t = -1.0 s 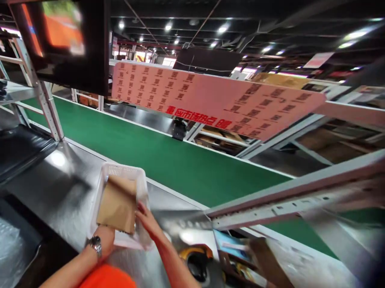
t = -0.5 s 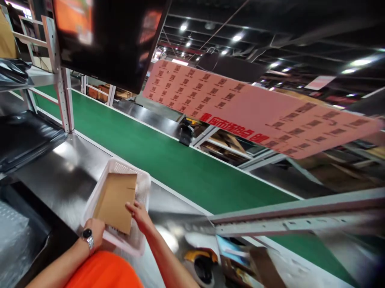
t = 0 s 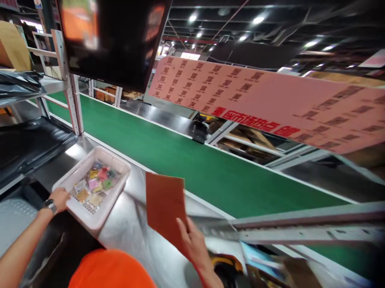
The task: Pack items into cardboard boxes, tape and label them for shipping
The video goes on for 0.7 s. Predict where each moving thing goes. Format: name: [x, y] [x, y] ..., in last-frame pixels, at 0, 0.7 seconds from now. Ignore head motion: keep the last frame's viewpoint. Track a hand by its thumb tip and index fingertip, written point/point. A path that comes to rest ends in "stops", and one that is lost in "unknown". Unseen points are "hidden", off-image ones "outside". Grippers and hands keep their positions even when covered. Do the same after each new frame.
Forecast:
white plastic basket: [92, 186] [78, 178]
small brown cardboard box: [167, 210] [141, 239]
left hand: [64, 204]/[67, 203] [130, 209]/[122, 198]
right hand: [172, 220]/[169, 217] [158, 248]/[154, 243]

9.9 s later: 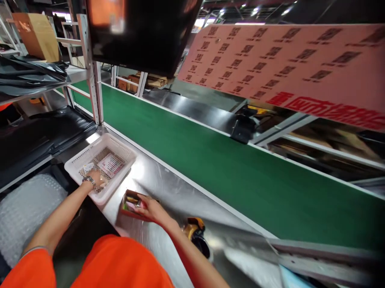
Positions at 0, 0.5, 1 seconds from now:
small brown cardboard box: [136, 206] [140, 204] [144, 207]
small pink and cream packets: [100, 182] [118, 191] [139, 202]
right hand: [134, 208]/[134, 196] [137, 209]/[135, 210] [157, 205]/[155, 200]

